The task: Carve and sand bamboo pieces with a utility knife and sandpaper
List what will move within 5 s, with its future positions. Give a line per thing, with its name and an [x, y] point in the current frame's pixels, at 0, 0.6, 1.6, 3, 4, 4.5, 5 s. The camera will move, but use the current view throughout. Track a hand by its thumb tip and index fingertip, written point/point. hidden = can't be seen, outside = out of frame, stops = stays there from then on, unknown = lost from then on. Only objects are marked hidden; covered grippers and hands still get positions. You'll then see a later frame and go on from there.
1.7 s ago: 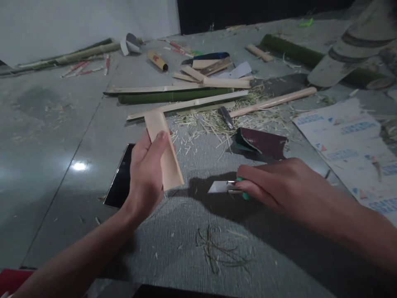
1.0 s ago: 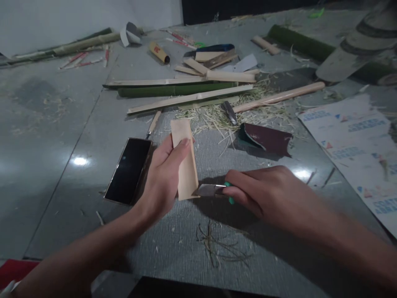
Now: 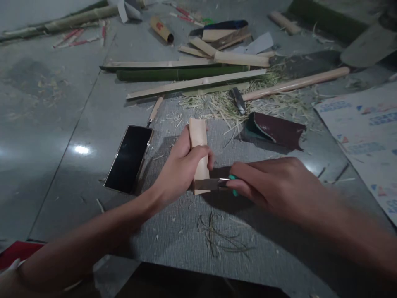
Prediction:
short split bamboo piece: [200, 157] [200, 158] [192, 153] [195, 141] [201, 153] [199, 153] [211, 166]
green and black utility knife: [230, 184] [226, 187] [222, 188] [265, 167] [269, 160] [268, 164] [262, 175]
left hand: [210, 145]/[211, 132] [212, 144]/[212, 134] [201, 137]/[207, 133] [209, 144]/[210, 135] [226, 150]/[217, 165] [217, 154]/[215, 164] [235, 174]/[230, 170]
right hand: [227, 183]/[243, 188] [221, 188]/[236, 192] [221, 189]/[239, 194] [266, 160]/[261, 172] [252, 167]/[255, 161] [251, 168]/[256, 165] [249, 174]/[252, 174]

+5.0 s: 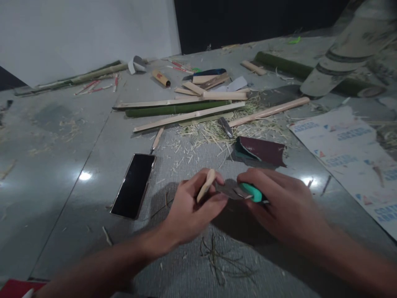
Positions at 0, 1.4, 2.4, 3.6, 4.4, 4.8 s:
short split bamboo piece: [205, 187] [209, 180] [207, 174] [204, 189] [194, 183] [201, 186]
green and black utility knife: [249, 192] [234, 190] [244, 180] [239, 201] [243, 194] [239, 199]
left hand: [226, 193]/[222, 189] [230, 189]/[217, 189] [218, 179]/[209, 184] [233, 213]/[207, 205] [223, 194]/[205, 193] [237, 216]/[211, 202]
right hand: [239, 192]/[241, 192] [230, 197]/[232, 190] [236, 187]/[238, 178] [231, 209]/[231, 198] [233, 203]/[236, 190] [237, 207]/[231, 195]

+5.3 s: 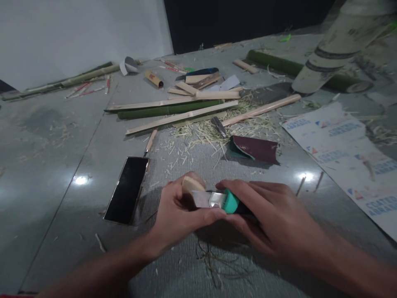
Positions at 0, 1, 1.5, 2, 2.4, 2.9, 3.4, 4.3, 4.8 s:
short split bamboo piece: [192, 188] [187, 192] [197, 202] [200, 203] [202, 197] [193, 195] [201, 194] [182, 185] [192, 189]
green and black utility knife: [230, 202] [232, 203] [234, 216] [232, 218] [234, 213] [234, 204] [230, 210] [243, 186] [234, 203]
left hand: [230, 214]/[200, 210] [225, 213]/[205, 202] [240, 244]/[216, 206] [244, 251]/[213, 214] [244, 236]/[203, 217] [235, 229]/[208, 204] [236, 228]/[204, 208] [205, 184]/[194, 195] [225, 216]/[200, 197]
right hand: [224, 210]/[221, 197] [225, 211]/[221, 196] [228, 226]/[223, 207] [226, 224]/[223, 210] [228, 218]/[226, 202] [232, 215]/[228, 199] [228, 217]/[227, 207] [235, 193]/[236, 184] [229, 213]/[227, 199]

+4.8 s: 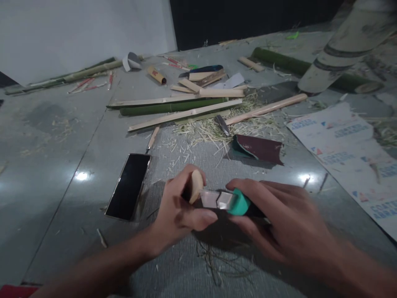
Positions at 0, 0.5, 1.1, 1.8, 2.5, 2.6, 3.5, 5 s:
short split bamboo piece: [195, 187] [203, 191] [204, 187] [192, 185] [193, 186] [194, 187] [203, 190] [197, 188]
green and black utility knife: [237, 202] [234, 208] [236, 203] [239, 194] [237, 198] [235, 200] [233, 207] [244, 189]
left hand: [229, 214]/[203, 195] [233, 220]/[204, 202] [235, 211]/[197, 206] [225, 200]/[198, 196] [227, 204]/[200, 196] [229, 208]/[200, 198] [231, 218]/[202, 199] [223, 193]/[201, 201]
right hand: [232, 212]/[231, 198] [229, 213]/[230, 206] [230, 210]/[232, 202] [233, 204]/[233, 194] [230, 206]/[231, 196] [230, 209]/[230, 199] [230, 214]/[229, 207] [236, 197]/[235, 183]

